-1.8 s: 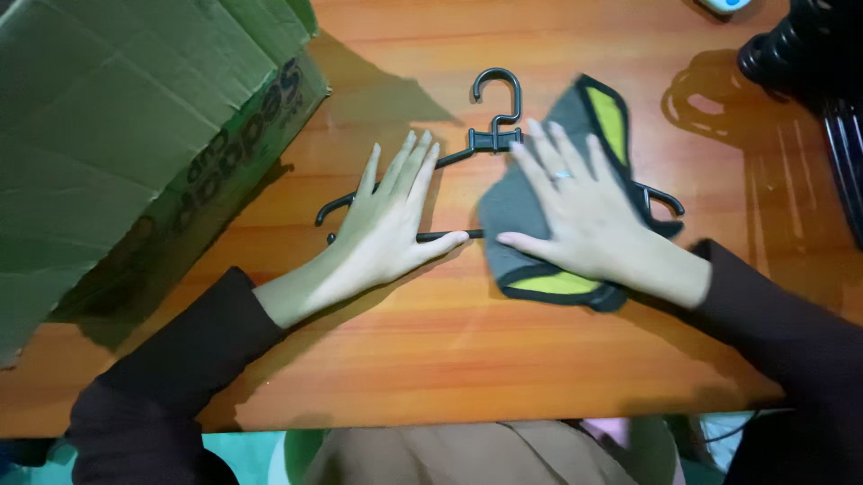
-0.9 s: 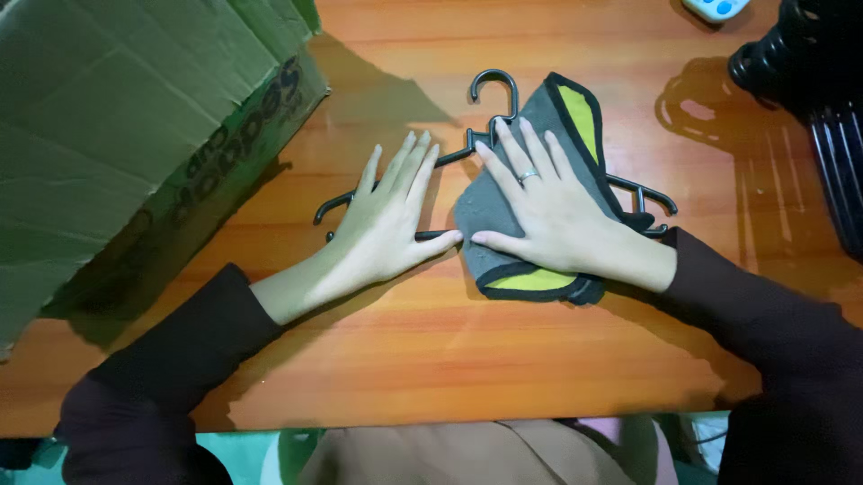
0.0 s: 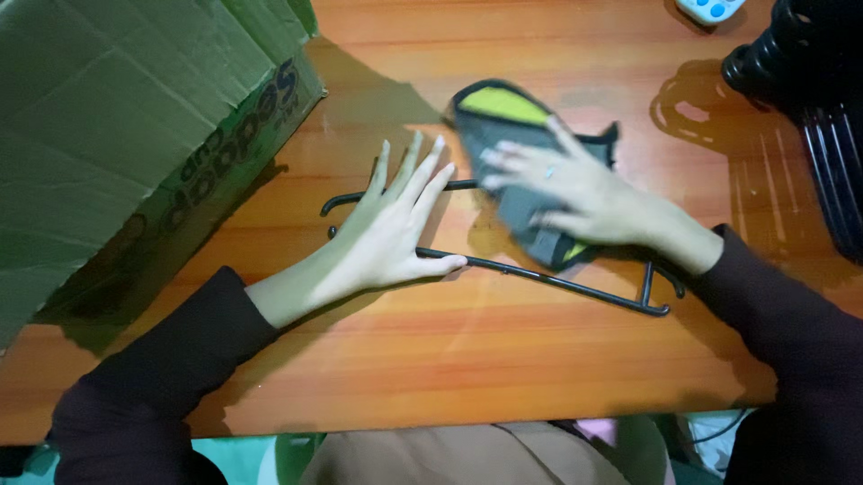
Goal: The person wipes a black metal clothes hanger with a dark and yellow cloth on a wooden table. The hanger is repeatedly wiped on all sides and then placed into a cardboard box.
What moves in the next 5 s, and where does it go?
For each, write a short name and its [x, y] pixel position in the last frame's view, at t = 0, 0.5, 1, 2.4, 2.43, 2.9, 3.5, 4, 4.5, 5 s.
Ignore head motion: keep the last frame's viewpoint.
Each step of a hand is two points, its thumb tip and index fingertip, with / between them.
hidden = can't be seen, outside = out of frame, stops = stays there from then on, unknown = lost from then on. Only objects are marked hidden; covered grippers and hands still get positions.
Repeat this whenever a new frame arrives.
grey and yellow cloth: [537, 172] [567, 134] [588, 113] [571, 133] [577, 126] [539, 179] [552, 158] [580, 132] [521, 224] [516, 228]
left hand: [461, 268]/[449, 167] [466, 265]/[440, 155] [467, 266]/[440, 158] [465, 261]/[438, 157] [465, 261]/[439, 157] [464, 265]/[439, 159] [465, 262]/[439, 159] [467, 262]/[439, 160] [465, 255]/[434, 151] [466, 237]/[475, 165]
right hand: [538, 216]/[498, 168] [543, 177]/[522, 117] [548, 154]/[541, 93] [543, 168]/[527, 120] [548, 159]/[536, 108] [527, 224]/[493, 177] [544, 199]/[511, 158] [546, 163]/[533, 112] [500, 276]/[468, 221] [582, 227]/[580, 168]

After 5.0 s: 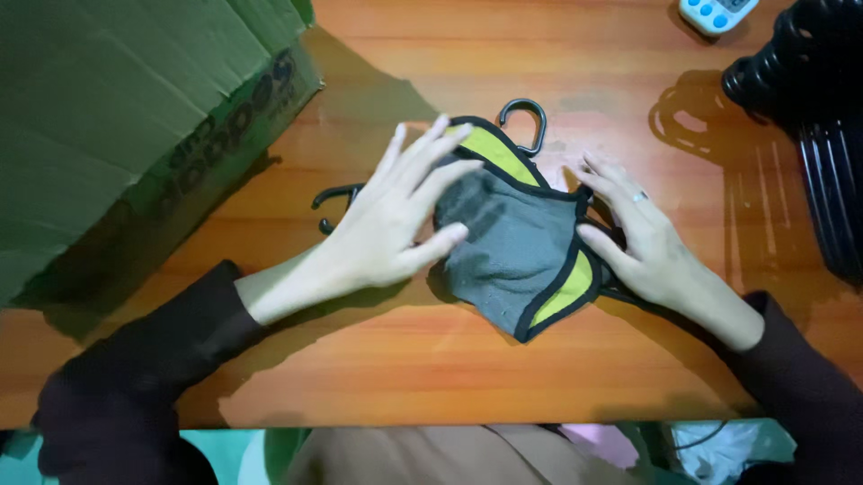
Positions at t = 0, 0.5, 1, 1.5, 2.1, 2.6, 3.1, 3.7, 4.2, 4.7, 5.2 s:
grey and yellow cloth: [515, 229] [487, 214] [352, 199] [444, 190] [436, 193] [377, 177] [382, 171] [480, 197] [397, 136] [465, 186] [407, 129]
black clothes hanger: [499, 216] [499, 206] [513, 207] [518, 206] [519, 203] [534, 190] [512, 218] [530, 208] stops
left hand: [464, 236]/[476, 163] [526, 278]/[549, 200] [377, 267]/[408, 203] [472, 264]/[508, 201] [462, 264]/[501, 206] [407, 233]/[409, 135] [406, 201]/[419, 138] [508, 248]/[541, 187] [436, 159]/[442, 99] [488, 231]/[511, 170] [443, 146]/[447, 88]
right hand: [578, 231]/[579, 172] [563, 258]/[576, 172] [562, 271]/[575, 180] [559, 273]/[572, 179] [562, 279]/[573, 178] [574, 267]/[601, 182] [585, 248]/[567, 232] [572, 260]/[564, 191] [588, 268]/[606, 179] [581, 266]/[596, 166] [586, 268]/[592, 169]

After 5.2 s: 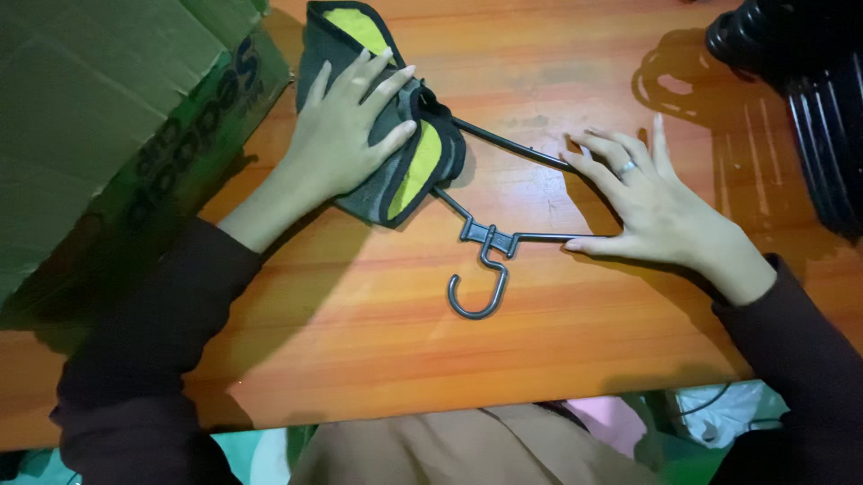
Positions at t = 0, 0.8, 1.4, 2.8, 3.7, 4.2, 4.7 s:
grey and yellow cloth: [375, 119] [519, 207] [391, 136] [476, 166] [467, 147] [440, 118] [434, 128]
left hand: [414, 134]/[413, 72] [550, 274]/[575, 192] [421, 164]/[427, 128] [501, 216]/[525, 151] [490, 194]/[508, 129] [466, 155]/[486, 97] [470, 160]/[469, 94]
right hand: [567, 251]/[568, 148] [572, 248]/[580, 133] [561, 249]/[575, 140] [560, 247]/[566, 148] stops

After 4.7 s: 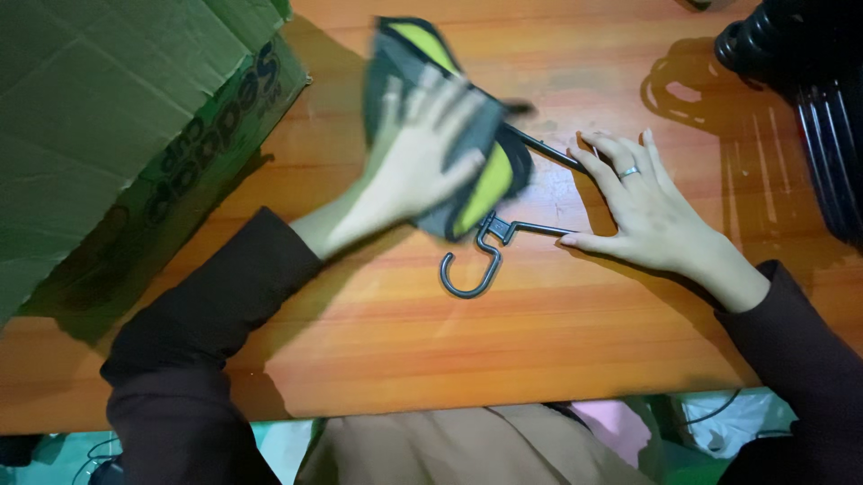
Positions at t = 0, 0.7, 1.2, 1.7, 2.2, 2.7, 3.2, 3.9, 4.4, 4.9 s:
grey and yellow cloth: [442, 129] [406, 93] [411, 96] [413, 100] [413, 100] [421, 154] [367, 211] stops
black clothes hanger: [510, 179] [509, 181] [658, 107] outside outside hidden hidden hidden hidden hidden
large cardboard box: [120, 128] [120, 128] [120, 128] [120, 128] [120, 128] [120, 128] [120, 128] [55, 37] [79, 1] [95, 75]
left hand: [477, 160]/[477, 96] [440, 108]/[440, 52] [441, 105]/[430, 51] [443, 112]/[435, 58] [444, 110]/[436, 58] [440, 189]/[445, 113] outside outside outside unknown
right hand: [564, 246]/[575, 147] [567, 247]/[577, 152] [721, 210]/[813, 106] outside outside [470, 186]/[469, 109] [122, 47]/outside [149, 190]/[92, 164] [111, 136]/outside [347, 64]/outside

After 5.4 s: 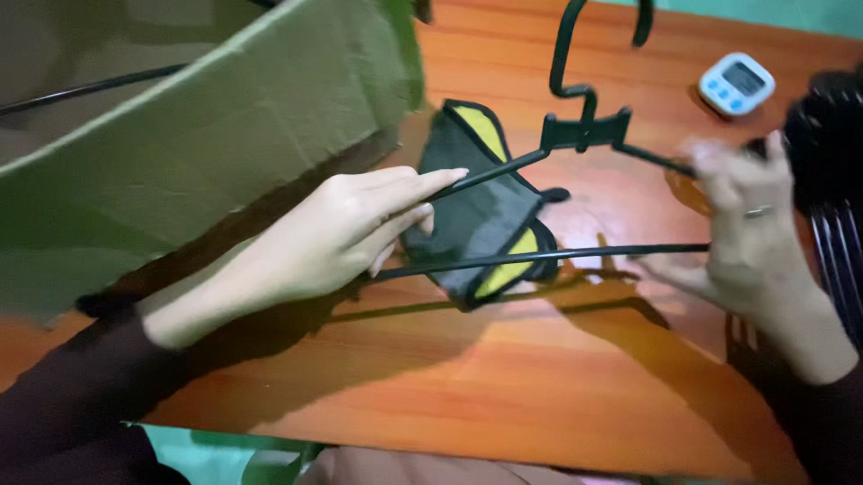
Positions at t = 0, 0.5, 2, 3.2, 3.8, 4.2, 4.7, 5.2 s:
grey and yellow cloth: [479, 209] [479, 209] [466, 183] [517, 219] [423, 241] [518, 244] [387, 234] [534, 246]
black clothes hanger: [573, 195] [590, 209] [555, 209] [533, 226] [537, 231] [535, 232] [536, 231] [527, 230]
left hand: [418, 218]/[457, 171] [487, 190]/[513, 169] [462, 170]/[476, 120] [549, 254]/[571, 192] [449, 279]/[476, 225] [541, 286]/[576, 234] [412, 275]/[446, 228] [552, 295]/[594, 247]
right hand: [644, 259]/[700, 158] [639, 280]/[673, 199] [617, 279]/[643, 212] [576, 293]/[601, 207] [590, 300]/[598, 212] [591, 295]/[596, 211] [591, 298]/[596, 211] [585, 296]/[610, 199]

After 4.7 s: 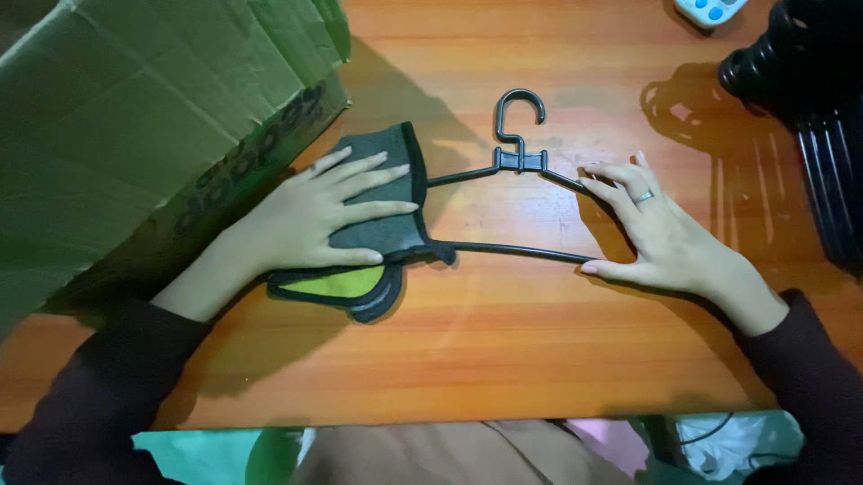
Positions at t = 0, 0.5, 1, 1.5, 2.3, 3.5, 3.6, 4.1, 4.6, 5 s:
grey and yellow cloth: [357, 220] [518, 218] [419, 225] [438, 220] [517, 225] [474, 229] [474, 230] [610, 256] [544, 233] [554, 230]
black clothes hanger: [518, 203] [508, 204] [512, 204] [517, 207] [517, 204] [504, 211] [504, 211] [505, 206] [494, 206] [494, 203]
left hand: [385, 265]/[418, 210] [538, 272]/[582, 217] [438, 277]/[478, 223] [459, 268]/[498, 212] [501, 264]/[516, 215] [419, 265]/[393, 175] [419, 249]/[391, 157] [417, 249]/[394, 165] [417, 261]/[403, 169] [420, 258]/[404, 167]
right hand: [581, 272]/[583, 177] [575, 270]/[598, 163] [579, 273]/[586, 172] [578, 272]/[582, 169] [582, 269]/[581, 179] [458, 271]/[446, 171] [443, 270]/[428, 173] [576, 287]/[566, 193] [507, 266]/[500, 176] [522, 262]/[512, 173]

